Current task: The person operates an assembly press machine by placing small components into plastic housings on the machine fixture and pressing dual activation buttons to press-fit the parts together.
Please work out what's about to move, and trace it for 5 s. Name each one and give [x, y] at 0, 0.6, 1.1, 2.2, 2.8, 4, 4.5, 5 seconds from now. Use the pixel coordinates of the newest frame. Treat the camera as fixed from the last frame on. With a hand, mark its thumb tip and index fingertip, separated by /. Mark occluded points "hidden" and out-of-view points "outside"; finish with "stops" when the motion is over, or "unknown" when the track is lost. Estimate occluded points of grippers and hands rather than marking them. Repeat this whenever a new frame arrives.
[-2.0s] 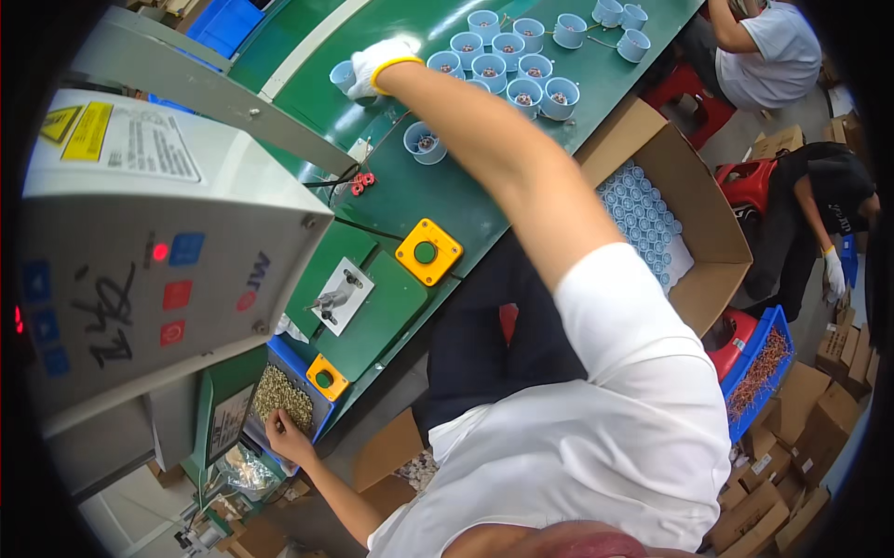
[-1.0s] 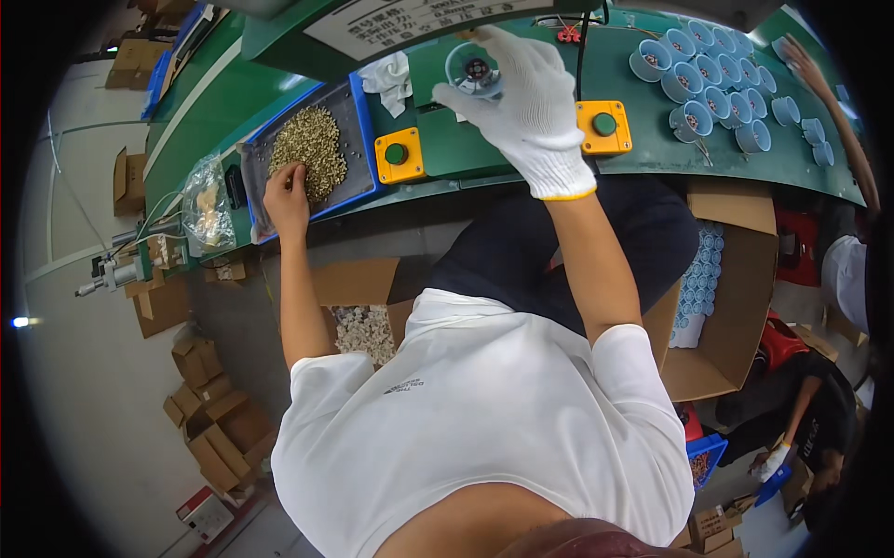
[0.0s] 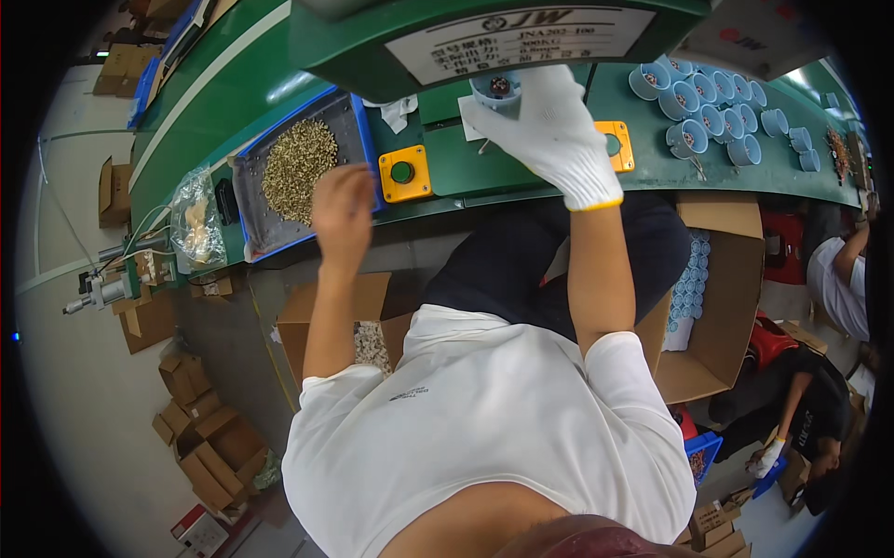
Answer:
left hand: [369, 182]/[365, 175] [420, 144]/[416, 139] [422, 129]/[421, 117] [492, 73]/[484, 62] [511, 86]/[510, 48] [405, 160]/[400, 146] [356, 102]/[356, 101] [340, 108]/[337, 104]
right hand: [482, 113]/[502, 67] [619, 130]/[619, 112] [604, 138]/[603, 120] [609, 132]/[606, 114] [613, 130]/[613, 111] [643, 144]/[638, 122] [642, 139]/[634, 121] [620, 139]/[617, 126]

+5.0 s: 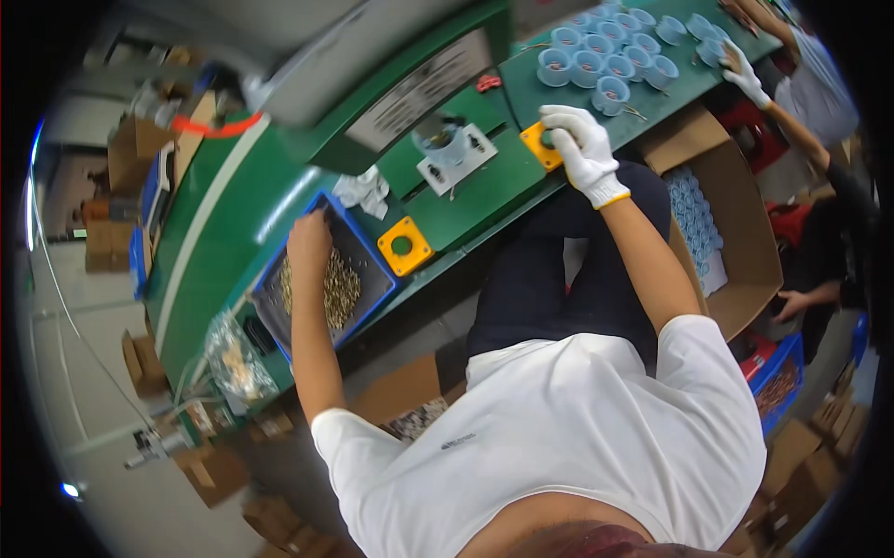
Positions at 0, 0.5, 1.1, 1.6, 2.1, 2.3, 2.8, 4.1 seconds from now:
light blue plastic housing: [441, 142] [430, 135] hidden hidden hidden hidden hidden outside
light blue plastic housing: [555, 67] [555, 67] [548, 67] [542, 66] [439, 145] [447, 148] [455, 163] [440, 146]
left hand: [325, 222]/[321, 220] [363, 246]/[361, 246] [419, 223]/[415, 220] [388, 226]/[390, 223] [402, 221]/[400, 217] [409, 217]/[403, 213] [414, 232]/[410, 225] [394, 214]/[390, 216]
right hand: [556, 132]/[548, 123] [430, 179]/[445, 107] [535, 46]/[533, 27] [550, 70]/[549, 58] [427, 170]/[430, 114] [430, 163]/[432, 115] [465, 153]/[473, 122] [537, 140]/[532, 122]

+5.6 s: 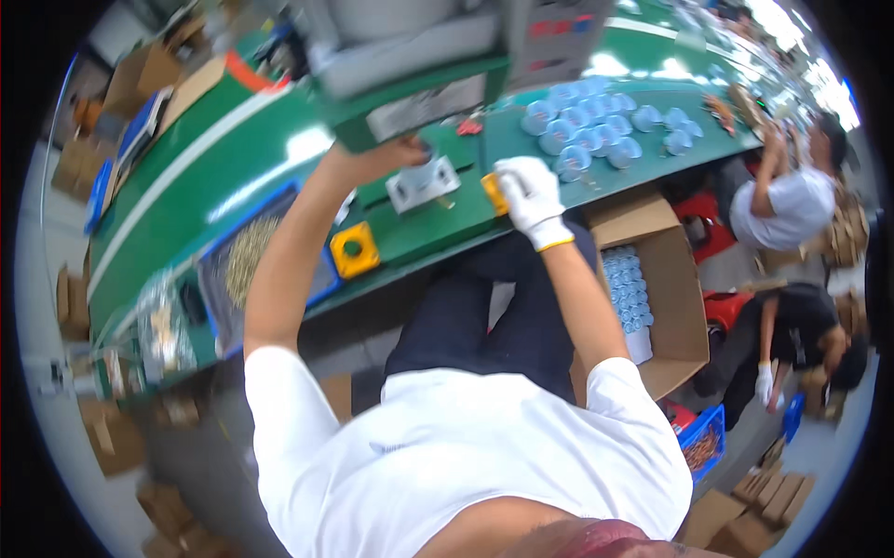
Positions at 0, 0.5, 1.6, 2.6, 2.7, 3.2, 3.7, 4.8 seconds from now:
light blue plastic housing: [416, 170] [416, 170] [416, 170] [410, 153] [422, 154] hidden hidden hidden
light blue plastic housing: [573, 163] [573, 163] [573, 163] [573, 163] [573, 163] [573, 163] [568, 161] [412, 165]
left hand: [421, 157]/[412, 152] [354, 226]/[347, 208] [277, 216]/[271, 215] [274, 209]/[267, 210] [268, 215]/[263, 215] [279, 222]/[279, 219] [301, 235]/[302, 230] [351, 265]/[351, 257]
right hand: [505, 178]/[501, 171] [507, 182]/[504, 174] [525, 176]/[514, 176] [405, 175]/[432, 121] [409, 166]/[429, 114] [478, 83]/[489, 75] [568, 171]/[575, 159] [446, 176]/[460, 148]

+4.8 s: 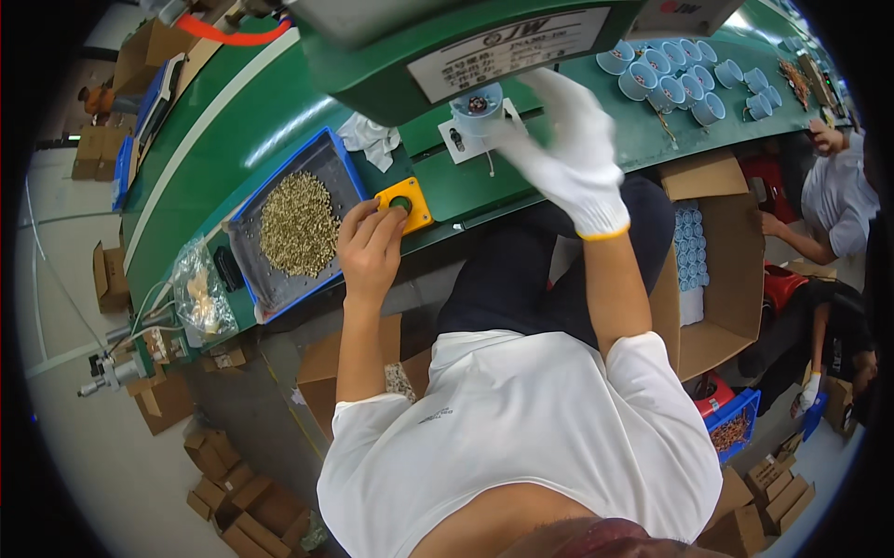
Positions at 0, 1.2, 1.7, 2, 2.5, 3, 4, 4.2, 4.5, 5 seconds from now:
light blue plastic housing: [478, 110] [478, 110] [478, 110] [478, 110] [478, 110] [478, 110] [478, 110] [478, 110] [479, 92] hidden
left hand: [401, 218]/[402, 210] [414, 176]/[410, 170] [447, 99]/[433, 94] [482, 100]/[459, 87] [412, 197]/[406, 185] [352, 201]/[346, 189] [290, 206]/[293, 200] [286, 209]/[281, 194] [380, 174]/[384, 164] [406, 158]/[409, 148]
right hand: [522, 124]/[540, 89] [587, 135]/[587, 112] [584, 128]/[585, 103] [585, 132]/[585, 107] [588, 142]/[585, 124] [633, 131]/[616, 112] [590, 137]/[584, 128] [563, 146]/[574, 121] [458, 118]/[491, 52] outside

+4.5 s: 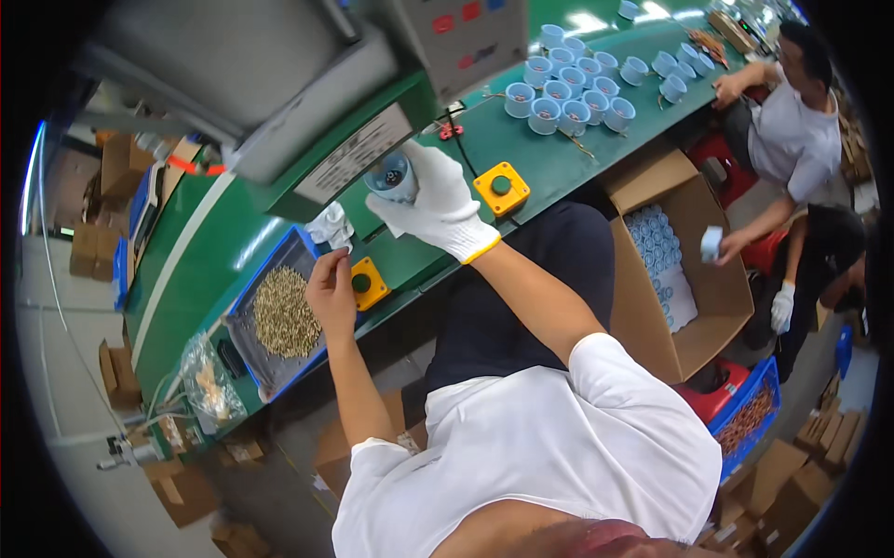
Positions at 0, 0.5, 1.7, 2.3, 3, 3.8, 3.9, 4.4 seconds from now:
light blue plastic housing: [518, 99] hidden [393, 186] stops
left hand: [342, 260]/[344, 251] [359, 243]/[360, 234] [361, 248]/[356, 237] [371, 284]/[367, 278] [375, 234]/[370, 241] [378, 179]/[369, 175] [387, 174]/[372, 172] [389, 189]/[374, 176]
right hand: [381, 203]/[395, 142] [457, 60]/[468, 57] [378, 201]/[389, 159] [509, 173]/[505, 164] [510, 177]/[507, 157] [503, 180]/[502, 157] stops

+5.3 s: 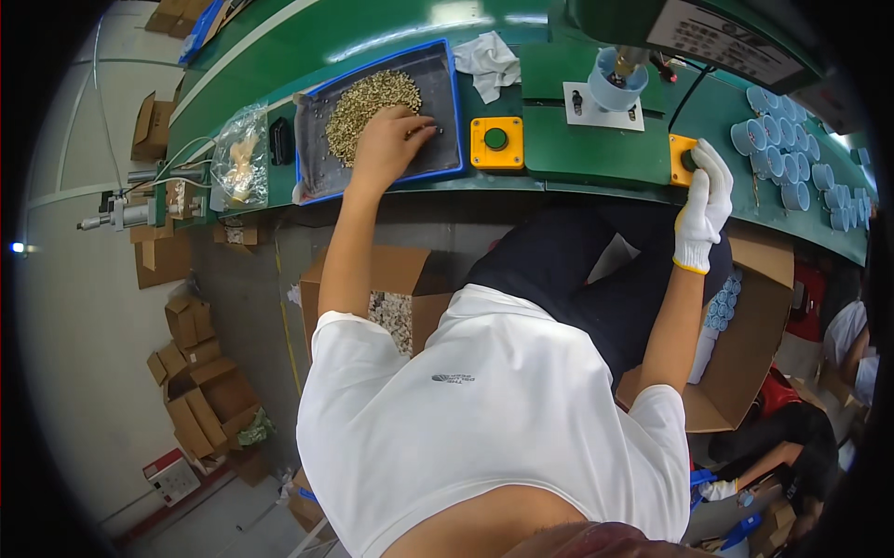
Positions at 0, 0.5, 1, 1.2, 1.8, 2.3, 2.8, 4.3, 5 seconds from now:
light blue plastic housing: [616, 81] [616, 81] [616, 81] [616, 81] [616, 81] [665, 106] hidden hidden hidden
left hand: [430, 128]/[428, 118] [425, 129]/[420, 125] [435, 125]/[430, 113] [420, 99]/[435, 93] [396, 130]/[396, 122] [421, 117]/[422, 107] [510, 130]/[511, 124] [494, 155]/[492, 146] [510, 150]/[509, 141]
right hand: [697, 170]/[694, 151] [691, 169]/[690, 152] [692, 167]/[691, 150] [695, 169]/[692, 151] [709, 165]/[716, 142] [638, 92]/[678, 79] [683, 49]/[701, 45] [572, 82]/[618, 73] [708, 153]/[717, 140]

